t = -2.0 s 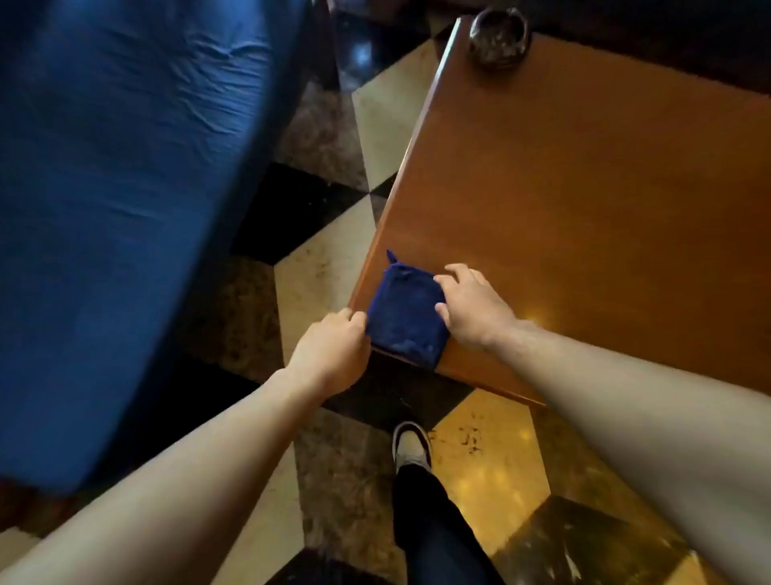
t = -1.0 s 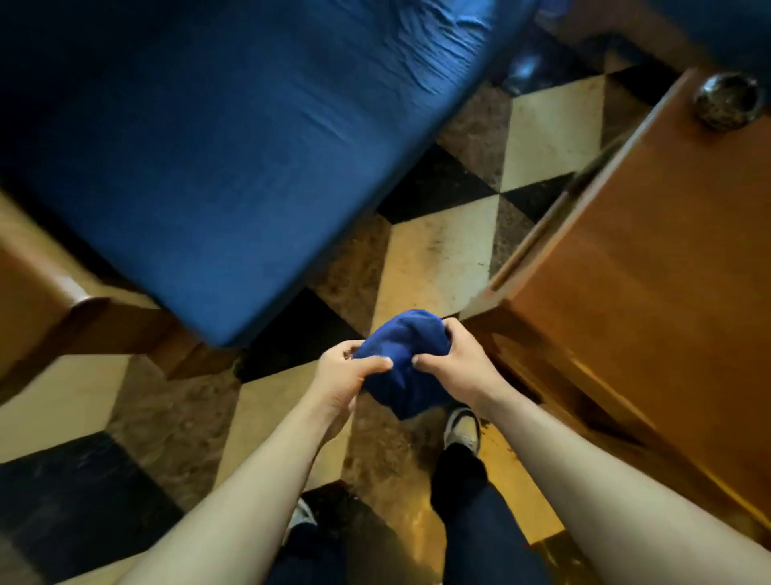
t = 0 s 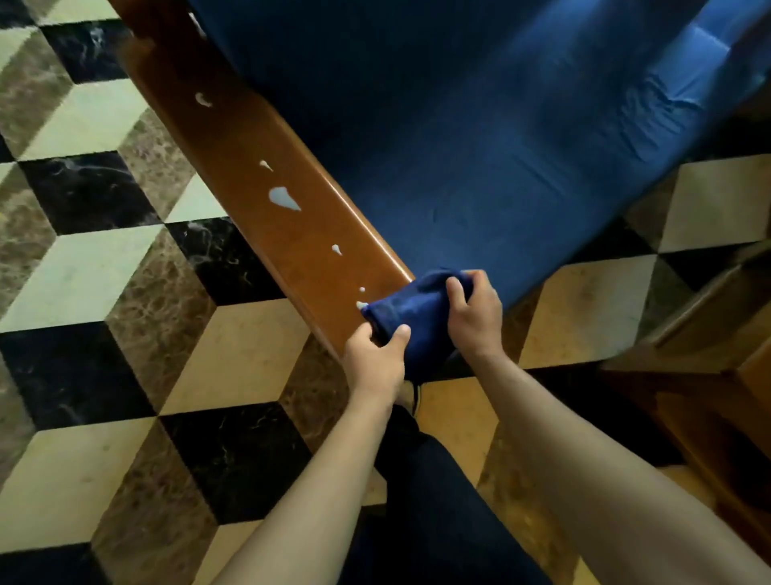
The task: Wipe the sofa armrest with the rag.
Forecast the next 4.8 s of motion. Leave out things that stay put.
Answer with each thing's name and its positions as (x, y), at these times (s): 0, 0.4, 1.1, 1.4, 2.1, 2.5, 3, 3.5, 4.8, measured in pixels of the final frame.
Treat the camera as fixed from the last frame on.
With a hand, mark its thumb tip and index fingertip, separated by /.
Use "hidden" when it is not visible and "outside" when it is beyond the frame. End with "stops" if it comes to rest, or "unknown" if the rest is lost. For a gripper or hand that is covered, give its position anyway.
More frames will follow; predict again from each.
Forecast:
dark blue rag: (419, 320) (397, 314) (368, 308) (391, 317) (366, 352) (321, 294) (342, 254) (345, 205) (269, 156)
left hand: (404, 326)/(398, 328) (306, 317)/(309, 343) (251, 246)/(272, 265) (253, 243)/(274, 257) (264, 243)/(280, 264) (265, 245)/(286, 266) (244, 226)/(255, 238) (254, 228)/(251, 230) (234, 181)/(236, 198)
right hand: (453, 278)/(453, 282) (396, 301)/(427, 290) (341, 298)/(373, 273) (370, 292)/(408, 275) (336, 356)/(355, 317) (299, 297)/(304, 256) (311, 234)/(353, 217) (338, 164)/(338, 196) (227, 159)/(244, 130)

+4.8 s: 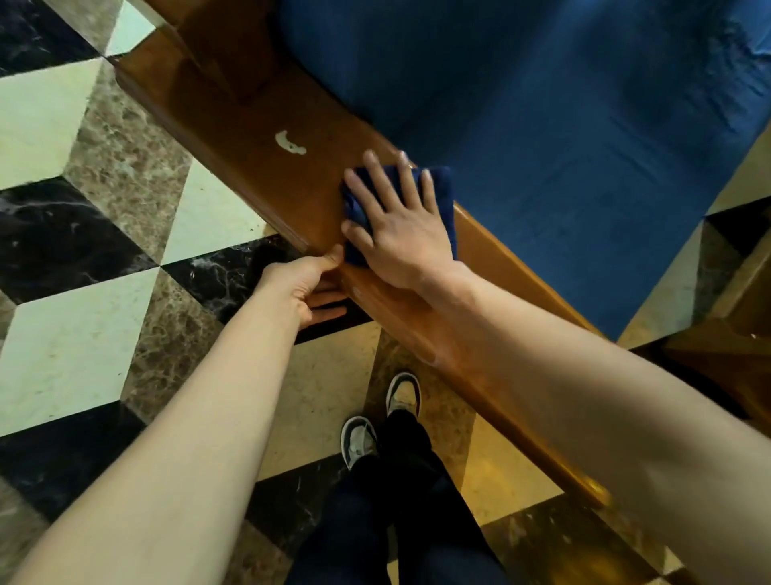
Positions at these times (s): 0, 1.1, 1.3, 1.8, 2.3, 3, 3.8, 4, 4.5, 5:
dark blue rag: (400, 211) (500, 366) (583, 440) (561, 331) (397, 183) (314, 140) (401, 195) (380, 158) (266, 157) (453, 323)
left hand: (349, 249)/(341, 264) (455, 330)/(442, 292) (521, 389)/(487, 335) (491, 387)/(490, 342) (316, 252)/(316, 246) (199, 144)/(192, 115) (257, 175)/(231, 141) (257, 180)/(241, 147) (196, 141)/(207, 130) (401, 333)/(404, 304)
right hand: (347, 225)/(352, 177) (456, 390)/(478, 335) (536, 446)/(565, 398) (546, 312)/(555, 278) (352, 159)/(390, 131) (247, 131)/(306, 91) (365, 176)/(415, 157) (375, 104)/(396, 131) (219, 162)/(225, 115) (409, 335)/(429, 281)

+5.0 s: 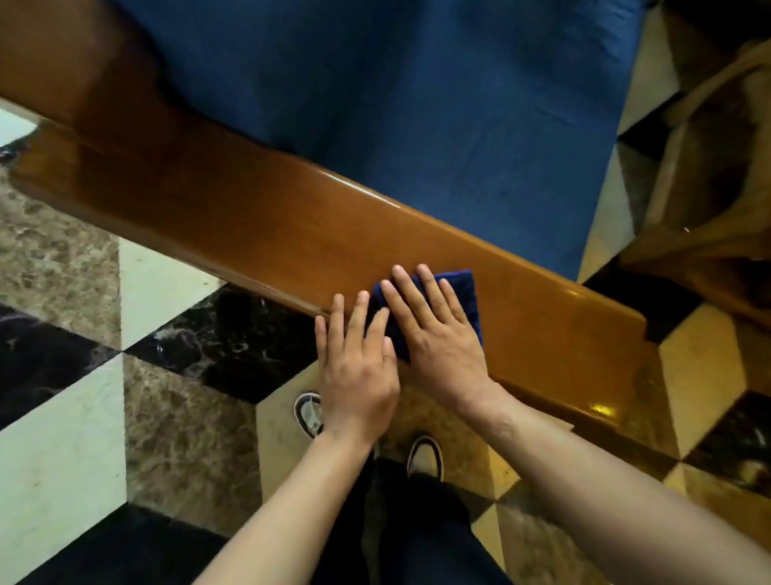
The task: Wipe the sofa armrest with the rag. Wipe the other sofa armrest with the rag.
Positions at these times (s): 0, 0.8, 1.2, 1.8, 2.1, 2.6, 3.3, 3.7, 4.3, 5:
dark blue rag: (428, 314) (489, 266) (367, 258) (217, 209) (154, 223) outside outside outside outside outside
left hand: (384, 340)/(378, 312) (364, 320)/(347, 289) (183, 263)/(175, 237) (118, 236)/(120, 215) (50, 208)/(63, 183) outside outside outside outside outside
right hand: (392, 338)/(393, 283) (447, 240)/(486, 217) (318, 268)/(354, 220) (167, 239)/(172, 199) (84, 229)/(86, 184) outside outside outside outside outside

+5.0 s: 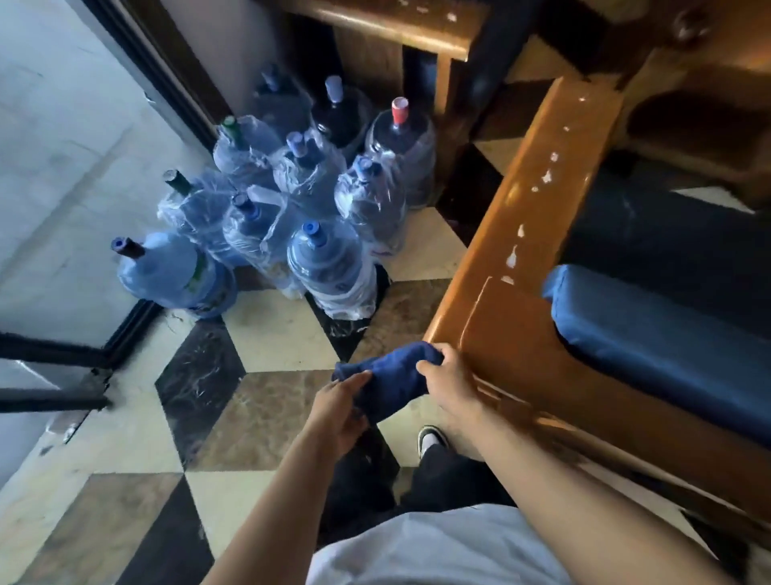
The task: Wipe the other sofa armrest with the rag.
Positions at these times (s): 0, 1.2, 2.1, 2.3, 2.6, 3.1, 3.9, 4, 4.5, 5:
dark blue rag: (389, 379) (490, 277) (538, 250) (559, 230) (539, 238) (569, 189) (526, 192) (511, 236) (560, 140) (605, 103)
left hand: (373, 381)/(372, 379) (474, 268)/(465, 269) (510, 183)/(507, 201) (505, 177)/(504, 204) (509, 172)/(508, 199) (507, 168)/(507, 199) (528, 126)/(528, 149) (531, 129)/(530, 150) (533, 102)/(536, 124) (547, 89)/(548, 109)
right hand: (418, 368)/(419, 355) (470, 267)/(496, 281) (558, 241)/(561, 258) (584, 214)/(592, 236) (529, 224)/(559, 228) (566, 171)/(590, 174) (494, 199)/(524, 176) (479, 228)/(515, 215) (522, 147)/(569, 132) (596, 85)/(620, 102)

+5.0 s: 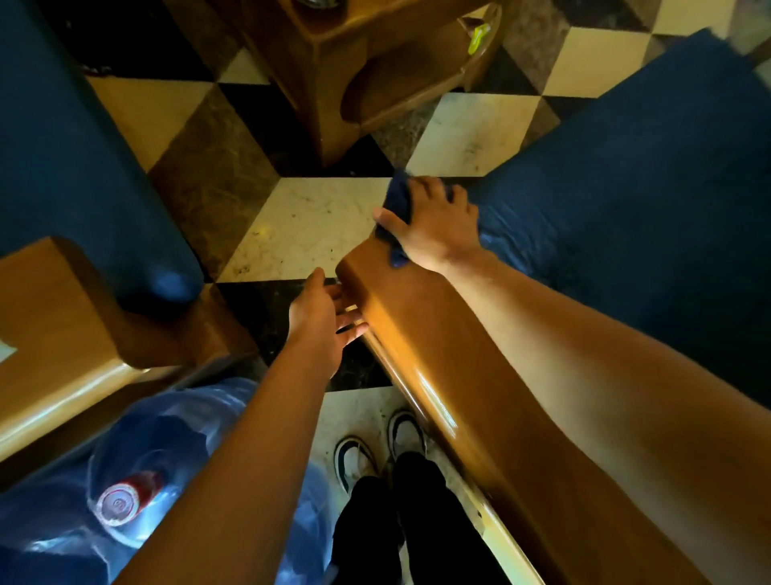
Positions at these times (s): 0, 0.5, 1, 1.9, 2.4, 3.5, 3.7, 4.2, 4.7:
dark blue rag: (407, 215) (447, 344) (497, 420) outside (521, 330) (256, 314) (188, 310) (8, 268) (29, 303)
left hand: (321, 275)/(352, 290) (334, 286)/(353, 300) (436, 404)/(438, 394) outside (394, 325)/(404, 350) (236, 246)/(272, 263) (156, 287)/(178, 287) (46, 295)/(8, 310) (17, 443)/(74, 423)
right hand: (378, 212)/(411, 189) (406, 381)/(409, 312) (463, 467)/(480, 401) outside (491, 325)/(528, 299) (254, 304)/(247, 276) (136, 301)/(126, 272) outside outside

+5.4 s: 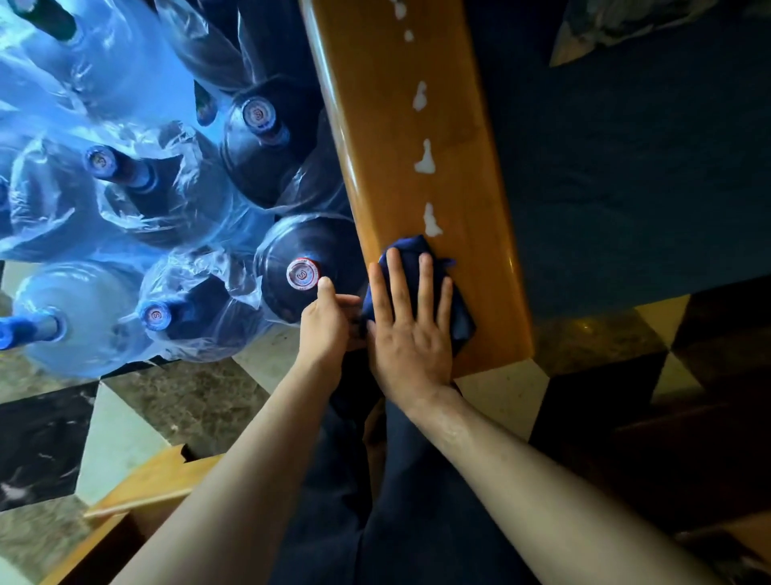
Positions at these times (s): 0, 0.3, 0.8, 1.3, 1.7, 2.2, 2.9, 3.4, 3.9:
dark blue rag: (416, 293) (428, 337) (419, 310) (437, 166) (429, 256) (406, 30) outside (387, 27) outside
left hand: (324, 281)/(363, 306) (318, 264)/(351, 288) (326, 232)/(355, 254) (311, 205)/(346, 226) (348, 165)/(362, 182) (350, 169)/(364, 180) (317, 112)/(347, 129) (288, 35)/(319, 64) outside/(307, 27)
right hand: (370, 314)/(383, 263) (390, 365)/(395, 308) (381, 340)/(388, 285) (369, 182)/(423, 129) (378, 279)/(419, 215) (357, 61)/outside (286, 59)/(307, 47) (378, 82)/(355, 17) outside

